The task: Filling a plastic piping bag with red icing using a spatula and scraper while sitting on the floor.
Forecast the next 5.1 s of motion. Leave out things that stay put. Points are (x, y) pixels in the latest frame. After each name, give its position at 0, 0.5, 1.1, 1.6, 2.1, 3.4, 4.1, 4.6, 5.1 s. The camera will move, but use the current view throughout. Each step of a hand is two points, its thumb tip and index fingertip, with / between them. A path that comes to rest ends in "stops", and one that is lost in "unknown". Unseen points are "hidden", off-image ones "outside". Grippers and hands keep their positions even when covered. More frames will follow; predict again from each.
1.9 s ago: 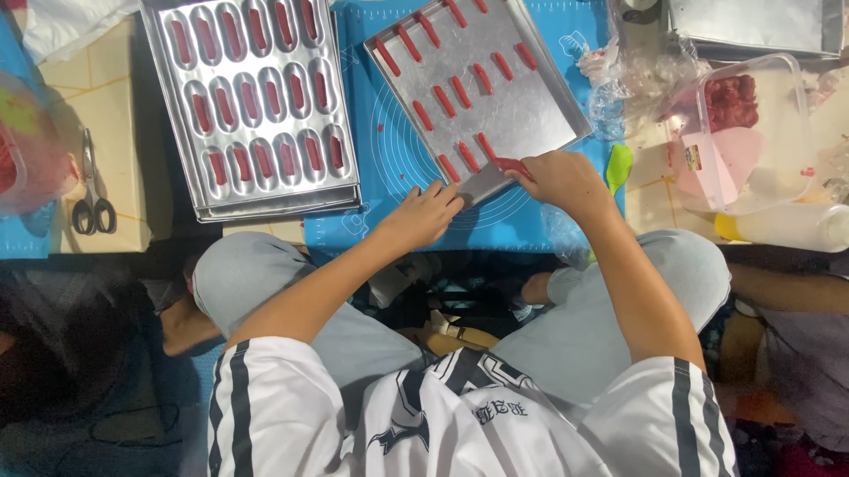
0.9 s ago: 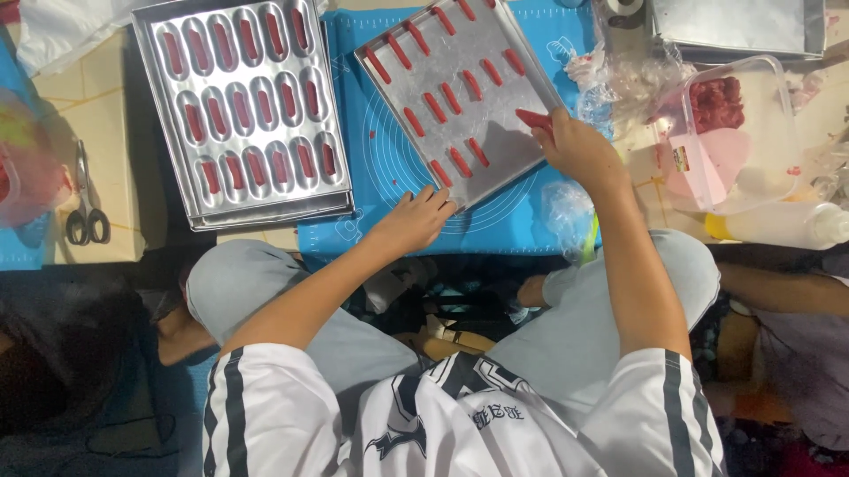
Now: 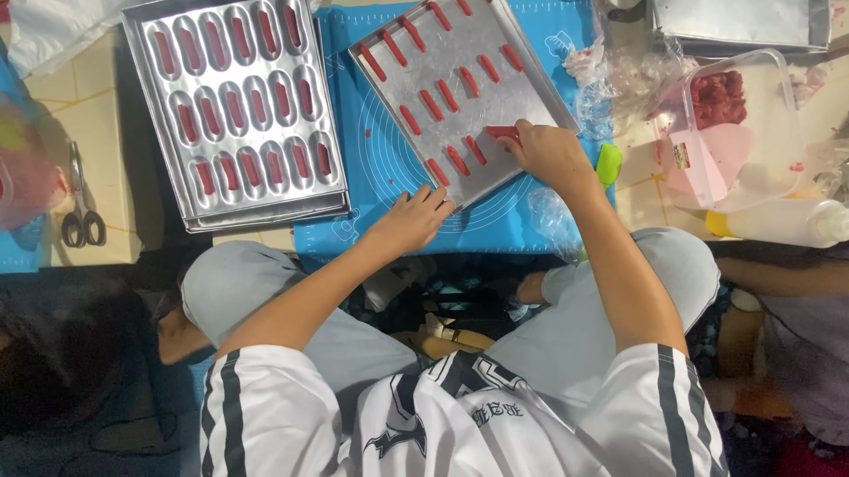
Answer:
piping bag with red icing: (521, 138) (521, 138) (525, 136) (523, 139) (523, 141) (529, 150) (532, 154) (533, 156) (562, 138)
right hand: (505, 136)/(524, 138) (508, 136)/(523, 134) (512, 135)/(526, 132) (509, 137)/(523, 136) (513, 139)/(523, 137) (512, 146)/(523, 145) (516, 150)/(523, 148) (514, 152)/(523, 154) (538, 142)/(554, 150)

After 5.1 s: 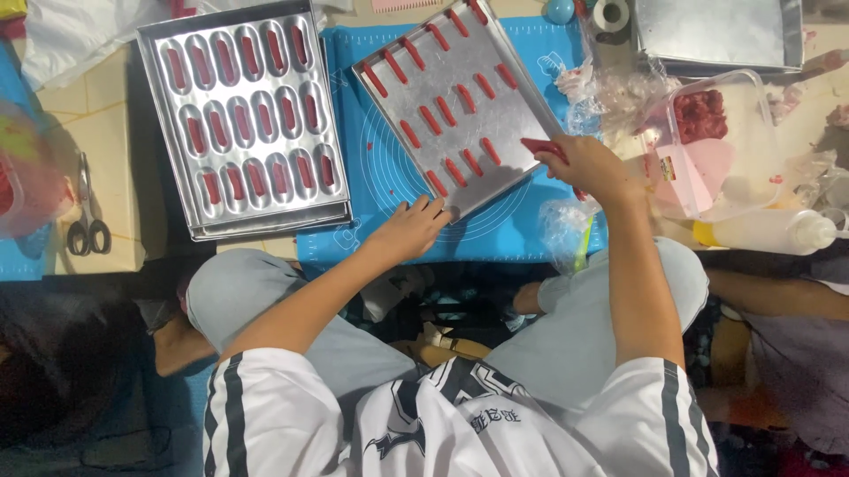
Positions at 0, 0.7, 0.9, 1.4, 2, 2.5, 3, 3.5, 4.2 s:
piping bag with red icing: (557, 152) (551, 131) (547, 132) (535, 139) (531, 140) (530, 141) (530, 142) (531, 144) (534, 149)
right hand: (535, 156)/(550, 163) (535, 132)/(551, 137) (529, 129)/(550, 137) (518, 134)/(542, 142) (516, 135)/(537, 143) (515, 135)/(535, 143) (514, 140)/(537, 145) (516, 142)/(537, 149) (522, 146)/(538, 152)

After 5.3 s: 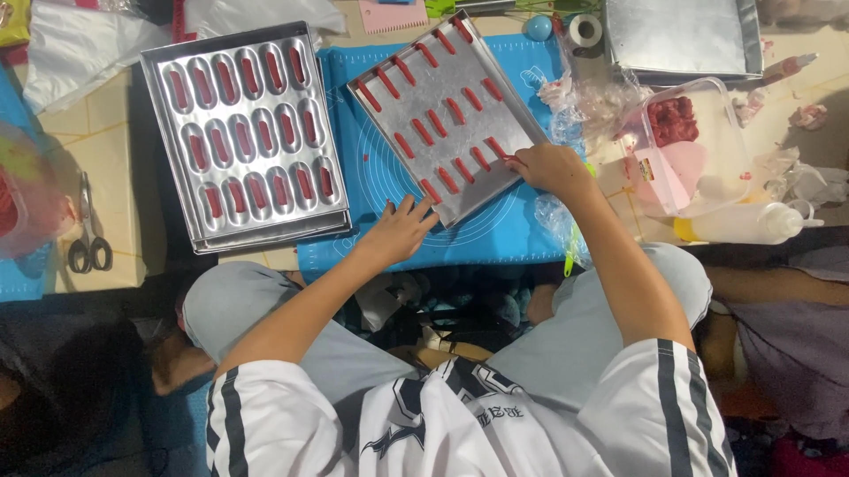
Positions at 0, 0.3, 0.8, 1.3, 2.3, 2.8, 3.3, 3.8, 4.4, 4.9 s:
piping bag with red icing: (520, 163) (520, 164) (524, 167) (552, 155) (554, 147) (554, 146) (561, 149) (565, 155) (568, 152) (560, 148)
right hand: (509, 159)/(521, 162) (510, 161)/(522, 165) (512, 163)/(525, 170) (542, 160)/(551, 148) (558, 159)/(571, 155) (565, 158)/(569, 167) (562, 156)/(570, 163) (564, 155)/(569, 166) (568, 151)/(571, 154) (561, 149)/(567, 147)

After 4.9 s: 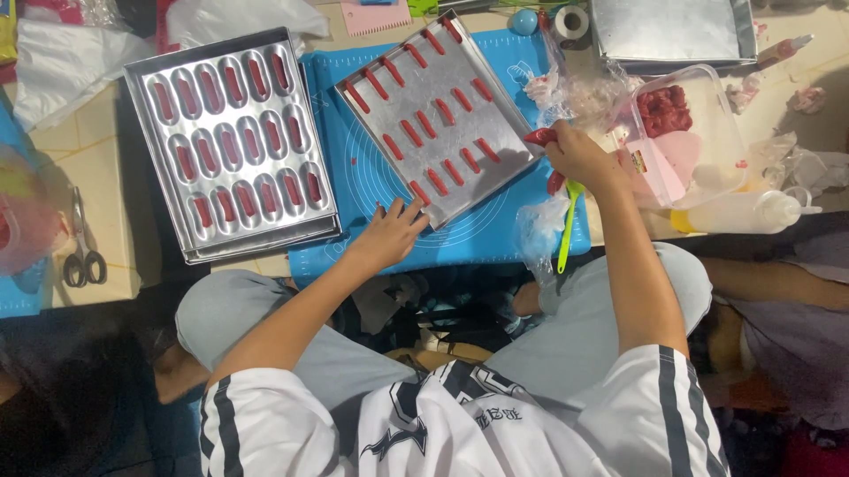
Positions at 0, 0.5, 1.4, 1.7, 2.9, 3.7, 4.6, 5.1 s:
piping bag with red icing: (550, 143) (546, 135) (533, 133) (526, 134) (521, 138) (520, 139) (523, 144) (524, 146)
right hand: (552, 144)/(558, 142) (539, 144)/(555, 140) (520, 129)/(545, 139) (517, 131)/(540, 142) (510, 138)/(531, 141) (510, 139)/(532, 148) (513, 143)/(532, 156) (517, 148)/(536, 155)

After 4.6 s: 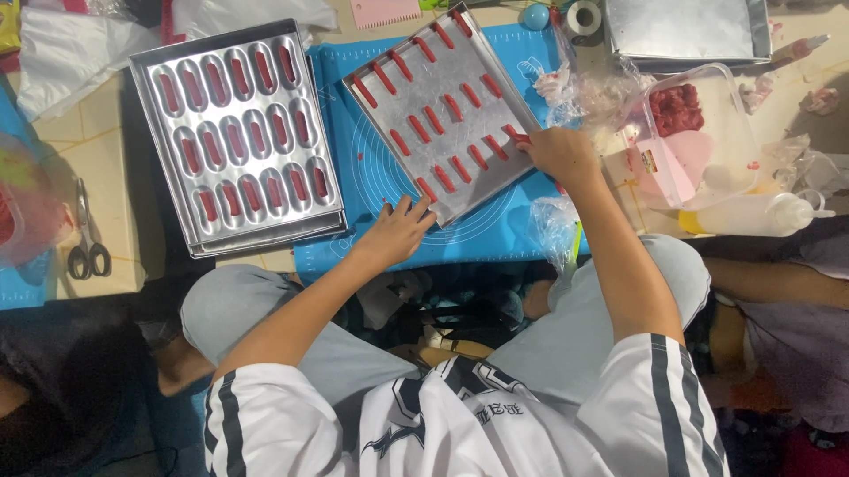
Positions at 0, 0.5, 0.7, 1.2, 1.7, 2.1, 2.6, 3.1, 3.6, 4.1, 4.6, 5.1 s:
piping bag with red icing: (529, 142) (530, 144) (530, 146) (533, 148) (535, 153) (540, 159) (598, 136) (585, 132) (608, 149) (608, 164) stops
flat metal baking tray with red strips: (447, 115) (447, 115) (447, 115) (447, 115) (447, 115) (447, 115) (447, 115) (440, 123) (438, 127) (441, 126) (449, 135) (467, 147)
green silicone spatula: (580, 221) (580, 221) (580, 221) (580, 221) (580, 221) (580, 221) (580, 221) (580, 221) (580, 221) (582, 217) (590, 187) (605, 142)
left hand: (419, 228)/(429, 214) (420, 227)/(428, 214) (420, 227)/(428, 214) (420, 228)/(428, 213) (420, 227)/(429, 212) (420, 228)/(430, 211) (414, 224)/(428, 209) (396, 213)/(407, 207) (403, 211)/(398, 202) (401, 211)/(401, 208) (406, 224)/(409, 217) (421, 240)/(429, 223)
right hand: (519, 141)/(538, 154) (523, 146)/(542, 153) (525, 147)/(543, 154) (526, 148)/(543, 158) (528, 150)/(543, 162) (531, 153)/(546, 163) (589, 142)/(599, 124) (565, 158)/(566, 145) (580, 173)/(589, 163) (572, 183)/(591, 156) (572, 160)/(565, 145) (589, 120)/(576, 90)

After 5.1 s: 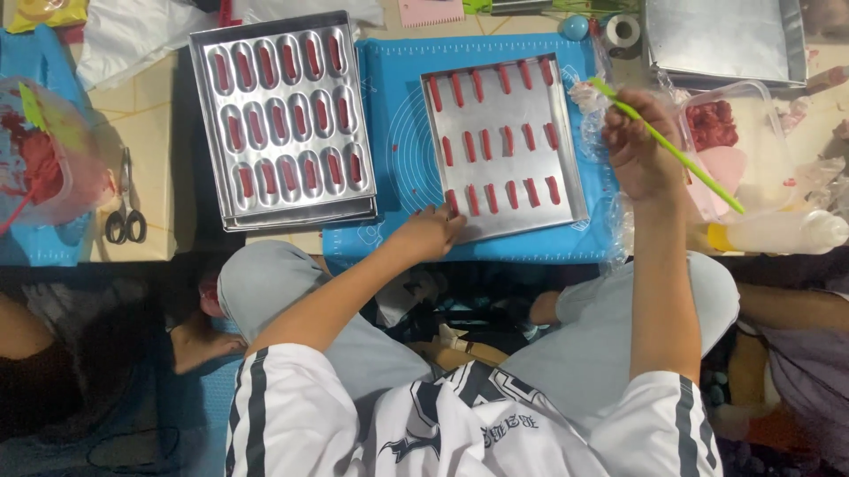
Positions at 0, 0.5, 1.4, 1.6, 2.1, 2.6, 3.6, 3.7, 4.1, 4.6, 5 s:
green silicone spatula: (663, 142) (507, 110) (444, 84) (445, 106) (444, 88) (463, 112) (464, 72) (462, 59) (461, 108) (486, 87) (485, 104)
left hand: (451, 235)/(460, 219) (439, 240)/(455, 218) (431, 236)/(458, 217) (428, 235)/(457, 219) (425, 235)/(455, 218) (428, 235)/(454, 219) (425, 242)/(458, 216) (426, 239)/(458, 215) (427, 237)/(456, 218) (426, 237)/(455, 220) (432, 241)/(455, 221)
right hand: (638, 125)/(626, 95) (483, 108)/(489, 110) (449, 86)/(459, 98) (446, 108)/(462, 121) (448, 92)/(461, 102) (473, 113)/(481, 117) (470, 81)/(483, 91) (468, 71)/(481, 78) (470, 106)/(484, 111) (484, 97)/(490, 101) (496, 105)/(502, 107)

